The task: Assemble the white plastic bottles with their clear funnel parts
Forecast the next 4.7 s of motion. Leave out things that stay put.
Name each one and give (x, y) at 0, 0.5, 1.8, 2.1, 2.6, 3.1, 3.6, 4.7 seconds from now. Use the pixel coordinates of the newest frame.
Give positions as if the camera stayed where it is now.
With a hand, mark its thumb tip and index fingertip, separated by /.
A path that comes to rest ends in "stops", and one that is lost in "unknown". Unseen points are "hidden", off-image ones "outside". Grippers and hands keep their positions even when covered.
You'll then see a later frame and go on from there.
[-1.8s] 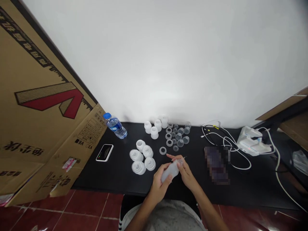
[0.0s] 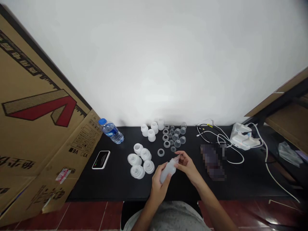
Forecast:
clear funnel top with collar: (174, 162) (174, 162) (170, 159) (170, 158) (172, 158) (176, 162) (176, 162) (176, 165)
clear plastic cap: (178, 143) (178, 143) (178, 143) (178, 143) (181, 152) (184, 154) (178, 159) (179, 164)
right hand: (174, 164)/(175, 154) (176, 164)/(175, 152) (175, 151)/(171, 149) (178, 151)/(179, 142) (181, 153)/(184, 150) (187, 152)/(187, 148) (183, 160)/(181, 158) (179, 158)/(184, 163)

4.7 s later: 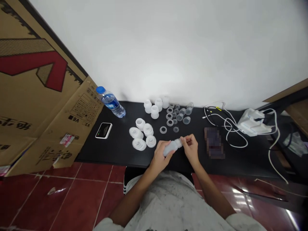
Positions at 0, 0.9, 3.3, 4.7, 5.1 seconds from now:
white plastic bottle: (170, 148) (180, 165) (172, 161) (170, 156) (161, 143)
clear funnel top with collar: (178, 143) (189, 160) (175, 159) (173, 154) (164, 142)
clear plastic cap: (180, 142) (188, 146) (175, 151) (173, 153) (164, 142)
left hand: (173, 150)/(172, 142) (174, 150)/(173, 143) (171, 147)/(167, 139) (171, 147)/(167, 138) (168, 156)/(162, 143)
right hand: (182, 137)/(186, 141) (186, 138)/(183, 135) unknown

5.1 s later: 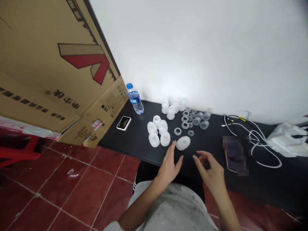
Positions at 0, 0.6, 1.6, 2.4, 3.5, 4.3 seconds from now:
clear collar ring: (178, 132) (178, 132) (178, 132) (186, 146) (185, 149) (188, 146)
clear funnel tip: (191, 133) (191, 133) (191, 136) (187, 143) (186, 148) (189, 145)
capped white plastic bottle: (154, 139) (154, 139) (147, 139) stops
left hand: (180, 158)/(176, 143) (158, 147)/(146, 128) (186, 150)/(187, 136) (186, 150)/(185, 142) (187, 152)/(186, 144) (184, 148)/(187, 145)
right hand: (198, 160)/(199, 156) (177, 146)/(179, 146) (193, 137)/(192, 136) (189, 149)/(190, 141) (182, 155)/(179, 148) (188, 149)/(185, 147)

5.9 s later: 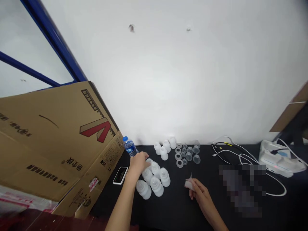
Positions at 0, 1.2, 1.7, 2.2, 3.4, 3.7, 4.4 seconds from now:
clear collar ring: hidden (191, 182) (192, 179) (191, 181) (185, 190) (183, 189) hidden
clear funnel tip: hidden (194, 184) (196, 182) (195, 183) (189, 189) (187, 189) hidden
white plastic bottle: (150, 164) (171, 163) (186, 188) (174, 195) (173, 193) (172, 193) (173, 195)
left hand: (148, 164)/(149, 158) (168, 161)/(166, 158) (190, 191)/(188, 180) (175, 198)/(173, 189) (172, 195)/(169, 187) (170, 192)/(169, 188) (174, 198)/(171, 189)

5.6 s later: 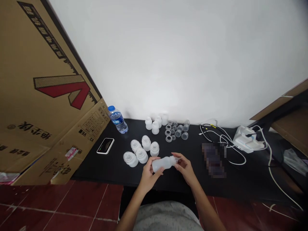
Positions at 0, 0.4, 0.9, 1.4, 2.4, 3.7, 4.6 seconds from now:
clear collar ring: (173, 160) (175, 162) (175, 162) (174, 161) (173, 159) (172, 154) (174, 157)
clear funnel tip: (177, 160) (178, 161) (179, 161) (177, 159) (176, 157) (175, 151) (177, 155)
clear plastic cap: (185, 135) (185, 135) (185, 135) (185, 135) (185, 135) (175, 153) (178, 157)
right hand: (174, 163)/(173, 156) (174, 161)/(173, 163) (175, 160)/(173, 161) (175, 160)/(172, 156) (177, 153)/(176, 157) (177, 155)/(177, 151) (176, 155)/(181, 158)

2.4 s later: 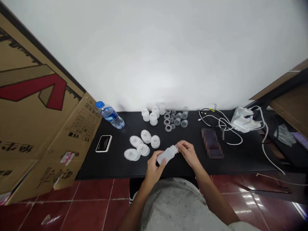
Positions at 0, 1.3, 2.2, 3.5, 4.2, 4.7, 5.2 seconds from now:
white plastic bottle: (155, 142) (155, 142) (155, 142) (154, 144) (149, 138) stops
clear funnel top with collar: (155, 140) (155, 140) (155, 140) (153, 143) (148, 136) stops
clear plastic cap: (155, 139) (155, 139) (155, 139) (153, 142) (148, 135) stops
clear collar ring: (175, 150) (174, 145) (176, 148) (158, 133) (151, 126) stops
clear funnel tip: (178, 148) (177, 141) (179, 146) (158, 132) (151, 124) stops
white plastic bottle: (166, 156) (165, 152) (167, 154) (157, 136) (152, 129) stops
clear plastic cap: (184, 123) (176, 142) (180, 146) (159, 132) (151, 124) stops
clear collar ring: (168, 128) (168, 128) (168, 128) (168, 128) (168, 128) (167, 138) (167, 140)
capped white plastic bottle: (132, 155) (132, 155) (132, 155) (136, 152) (132, 143) stops
capped white plastic bottle: (136, 142) (136, 142) (136, 142) (137, 142) (134, 133) stops
capped white plastic bottle: (146, 136) (146, 136) (146, 136) (146, 137) (142, 129) stops
left hand: (165, 158)/(164, 153) (163, 154)/(164, 149) (166, 160)/(166, 152) (147, 155)/(128, 142) (144, 150)/(125, 137) (150, 163)/(152, 160) (166, 147)/(170, 139)
right hand: (178, 142)/(178, 146) (178, 145)/(178, 140) (178, 145)/(182, 147) (154, 153)/(158, 130) (157, 143)/(157, 127) (170, 136)/(168, 134) (175, 127)/(173, 127)

